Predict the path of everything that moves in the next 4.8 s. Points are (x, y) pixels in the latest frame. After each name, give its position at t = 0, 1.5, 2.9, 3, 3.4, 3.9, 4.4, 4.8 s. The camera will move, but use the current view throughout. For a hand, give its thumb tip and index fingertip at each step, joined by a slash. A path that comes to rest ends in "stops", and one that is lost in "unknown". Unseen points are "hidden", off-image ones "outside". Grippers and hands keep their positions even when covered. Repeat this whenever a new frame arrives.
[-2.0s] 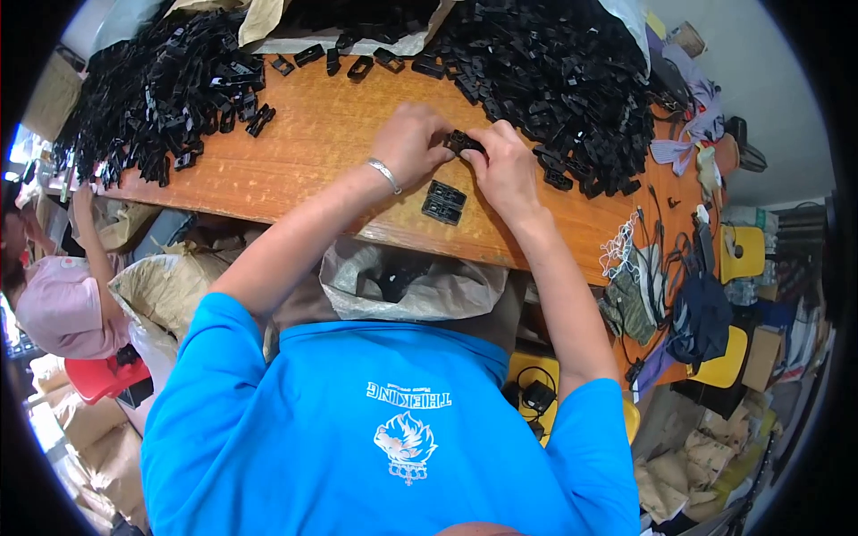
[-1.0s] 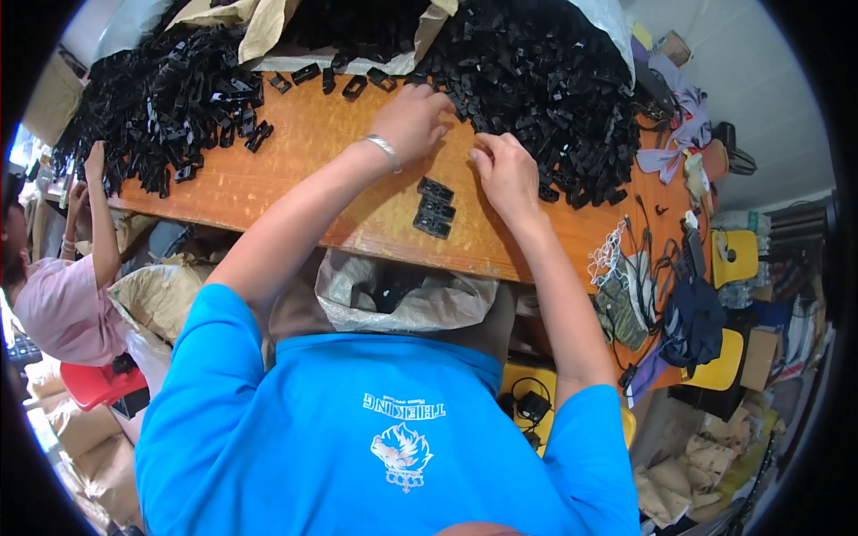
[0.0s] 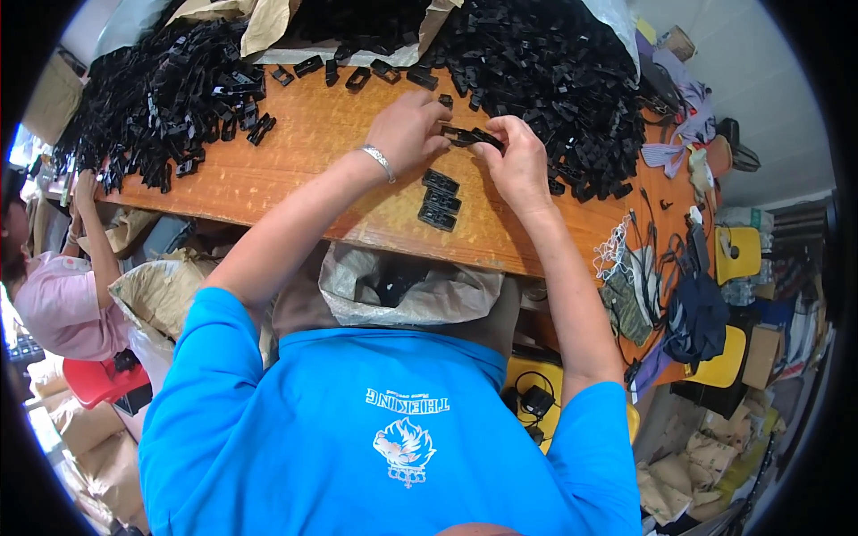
black plastic buckle: (459, 135) (440, 152) (455, 169) stops
black plastic buckle frame: (445, 102) (445, 102) (458, 114) (463, 118) (468, 147) (467, 141) (461, 143) (459, 159)
black plastic buckle insert: hidden hidden (496, 153) (497, 154) (498, 154) (472, 140) hidden hidden
left hand: (445, 138)/(446, 120) (424, 154)/(433, 140) (467, 120)/(466, 114) (469, 127)/(466, 117) (469, 137)/(467, 132) (447, 147)/(452, 129) (455, 138)/(444, 134) (451, 146)/(443, 143)
right hand: (477, 147)/(489, 129) (466, 169)/(452, 149) (494, 160)/(506, 150) (494, 162)/(507, 150) (495, 162)/(507, 148) (471, 149)/(474, 134) (467, 152)/(466, 135) (466, 157)/(464, 148)

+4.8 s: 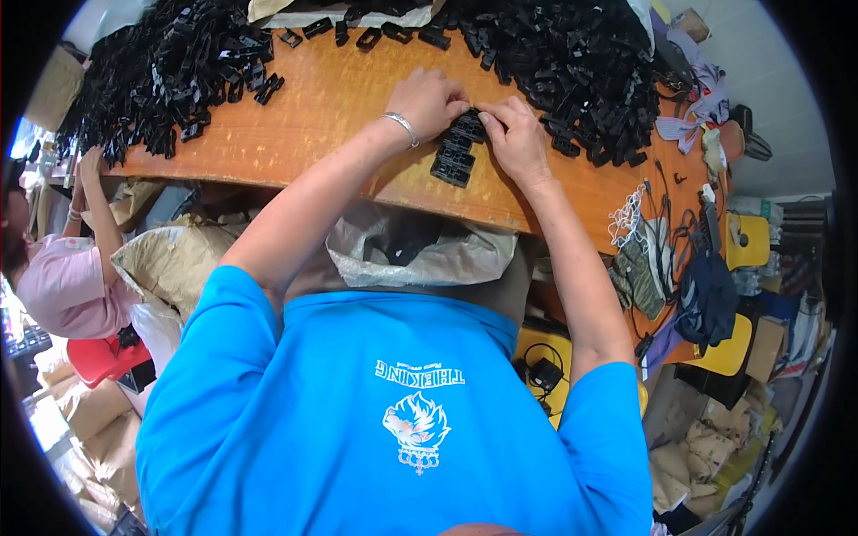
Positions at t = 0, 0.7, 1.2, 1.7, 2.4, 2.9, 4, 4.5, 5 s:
black plastic buckle frame: hidden hidden hidden hidden (421, 86) (428, 93) (484, 154) (473, 152) (471, 150)
black plastic buckle insert: hidden hidden (561, 148) (556, 157) (557, 159) (558, 160) (546, 156) (505, 166) (475, 152)
left hand: (463, 105)/(455, 102) (374, 138)/(372, 130) (383, 40)/(364, 10) (433, 77)/(420, 40) (432, 104)/(437, 80) (426, 107)/(430, 92) (460, 152)/(490, 136) (455, 161)/(467, 142) (457, 162)/(461, 142)
right hand: (479, 115)/(477, 107) (453, 222)/(451, 209) (559, 160)/(569, 134) (555, 165)/(564, 146) (554, 163)/(562, 145) (553, 165)/(562, 147) (542, 164)/(553, 147) (501, 175)/(509, 157) (474, 162)/(475, 141)

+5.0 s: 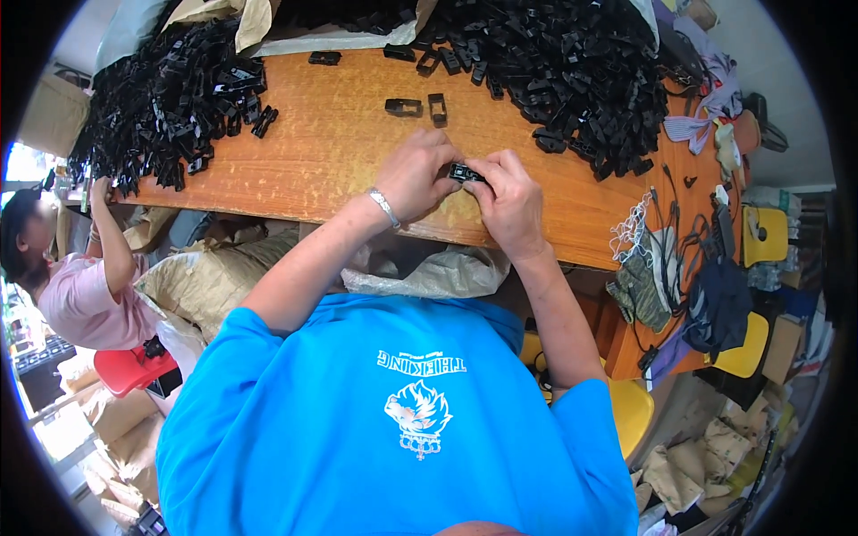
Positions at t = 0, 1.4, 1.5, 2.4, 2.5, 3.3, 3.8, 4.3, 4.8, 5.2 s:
black plastic buckle frame: (464, 173) (454, 208) stops
black plastic buckle frame: (404, 107) (452, 143) (457, 149) (457, 159) (459, 159) (453, 155) (453, 153) (457, 183) (455, 191) (455, 191)
black plastic buckle insert: hidden (534, 153) (524, 163) (502, 154) (502, 155) (462, 155) hidden hidden hidden hidden
black plastic buckle frame: (437, 110) (437, 110) (437, 110) (437, 110) (437, 110) (437, 110) (437, 110) (437, 110) (451, 123) (487, 134)
black plastic buckle insert: hidden hidden hidden hidden hidden hidden hidden hidden (543, 132) (496, 133)
left hand: (453, 183)/(456, 163) (450, 164)/(446, 139) (447, 158)/(455, 137) (444, 168)/(452, 145) (445, 168)/(451, 146) (448, 165)/(449, 149) (447, 162)/(449, 148) (443, 164)/(442, 155) (436, 128)/(448, 111) (482, 147)/(481, 122)
right hand: (469, 185)/(469, 164) (527, 166)/(543, 159) (517, 167)/(530, 163) (507, 162)/(516, 147) (502, 163)/(510, 146) (459, 164)/(470, 152) (458, 167)/(468, 155) (469, 181)/(483, 173) (549, 137)/(548, 132) (500, 133)/(503, 128)

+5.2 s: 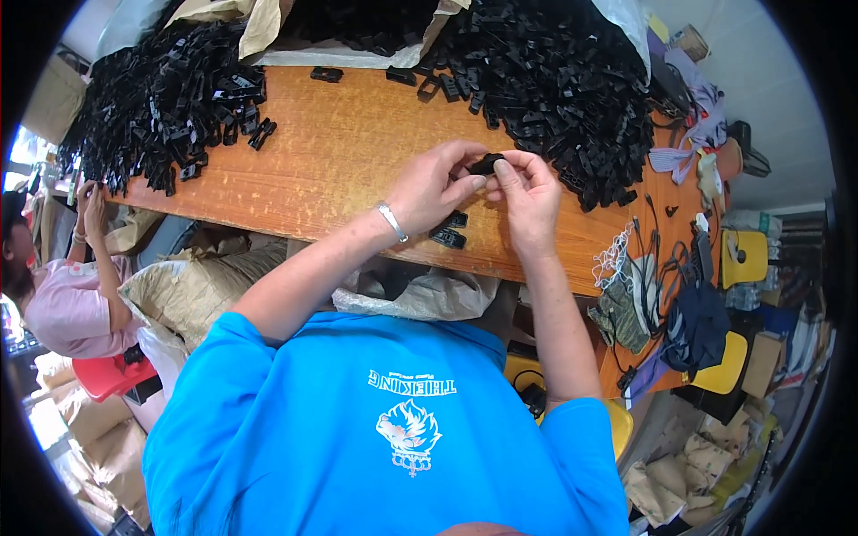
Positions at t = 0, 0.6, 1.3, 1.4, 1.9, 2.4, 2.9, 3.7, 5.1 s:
black plastic buckle frame: (483, 165) (455, 166) (453, 169) (453, 174) (444, 201) stops
black plastic buckle insert: (491, 163) (462, 167) hidden hidden hidden hidden hidden hidden hidden
black plastic buckle frame: (429, 87) (429, 87) (429, 87) (429, 87) (437, 103) (447, 123) (454, 156) (454, 159) (446, 190)
black plastic buckle insert: hidden hidden hidden hidden (492, 118) (469, 152) (494, 162) (460, 160) hidden
black plastic buckle frame: (401, 76) (401, 76) (401, 76) (401, 76) (401, 76) (401, 76) (401, 76) (401, 76) (441, 143)
left hand: (477, 177)/(477, 152) (436, 163)/(439, 142) (444, 163)/(432, 158) (442, 166)/(431, 162) (438, 104)/(435, 80) (449, 142)/(436, 134) (440, 149)/(457, 139) (451, 152)/(444, 144) (427, 153)/(429, 130)
right hand: (495, 163)/(497, 159) (459, 175)/(464, 158) (454, 183)/(457, 164) (452, 183)/(456, 165) (501, 127)/(494, 114) (467, 159)/(482, 144) (491, 172)/(501, 156) (462, 167)/(463, 150) (495, 162)/(485, 141)

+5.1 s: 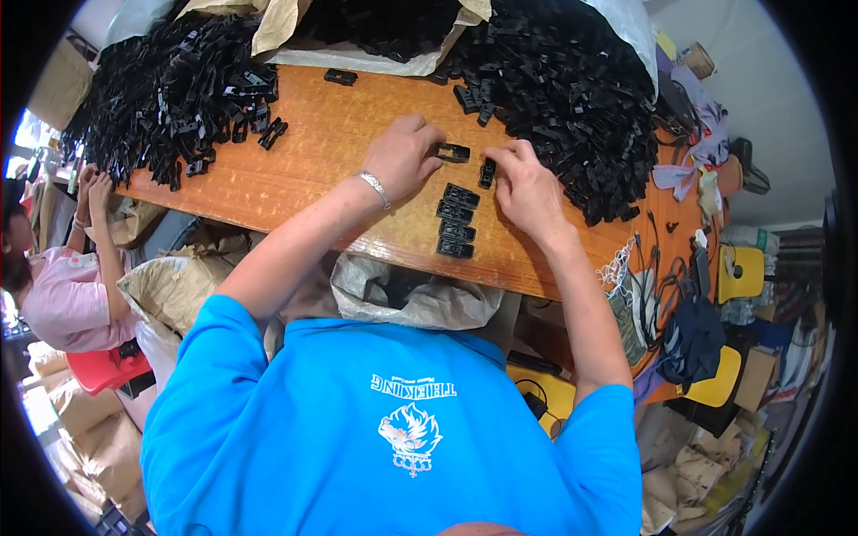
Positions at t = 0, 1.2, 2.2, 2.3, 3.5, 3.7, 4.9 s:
black plastic buckle frame: (452, 153) (449, 179) stops
black plastic buckle insert: (488, 172) (458, 179) hidden hidden hidden hidden hidden
black plastic buckle: hidden hidden (470, 155) (470, 156) (452, 125) (450, 126) (447, 168)
left hand: (437, 161)/(440, 139) (434, 166)/(430, 159) (415, 101)/(431, 86) (431, 101)/(446, 89) (442, 136)/(439, 119) (441, 140)/(440, 122) (437, 81)/(447, 58)
right hand: (504, 174)/(495, 152) (459, 182)/(458, 167) (480, 162)/(477, 148) (477, 162)/(474, 148) (456, 134)/(461, 117) (453, 136)/(456, 119) (468, 126)/(473, 109)

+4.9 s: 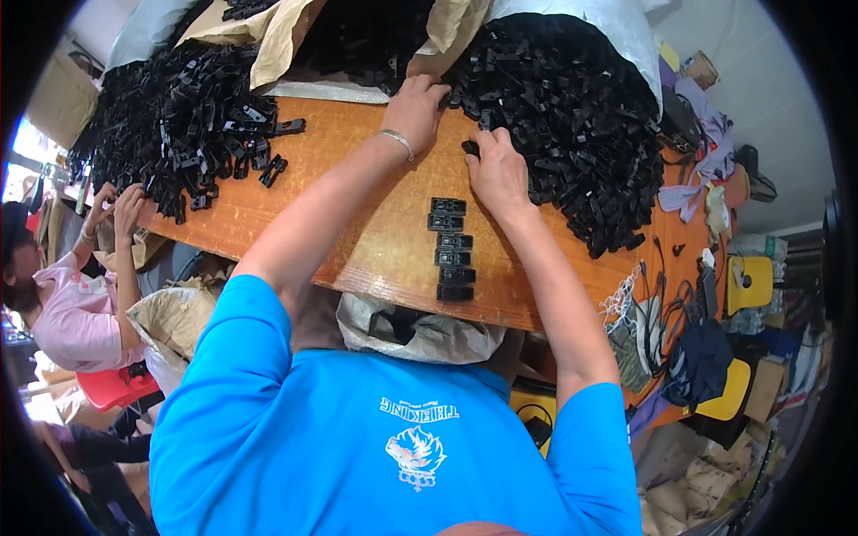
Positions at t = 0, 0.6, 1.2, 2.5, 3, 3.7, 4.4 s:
black plastic buckle frame: hidden (457, 138) (455, 153) (456, 166) (459, 169) hidden hidden
black plastic buckle insert: (471, 149) (485, 185) (490, 193) (462, 166) hidden hidden hidden
left hand: (438, 110)/(447, 87) (440, 130)/(455, 107) (450, 160)/(445, 150) (444, 175)/(444, 159) (456, 162)/(441, 160) (413, 258)/(410, 249) (455, 194)/(466, 161)
right hand: (471, 157)/(475, 140) (484, 191)/(486, 171) (499, 188)/(494, 184) (462, 175)/(462, 161) (461, 176)/(460, 160) (425, 262)/(427, 248) (503, 223)/(505, 208)

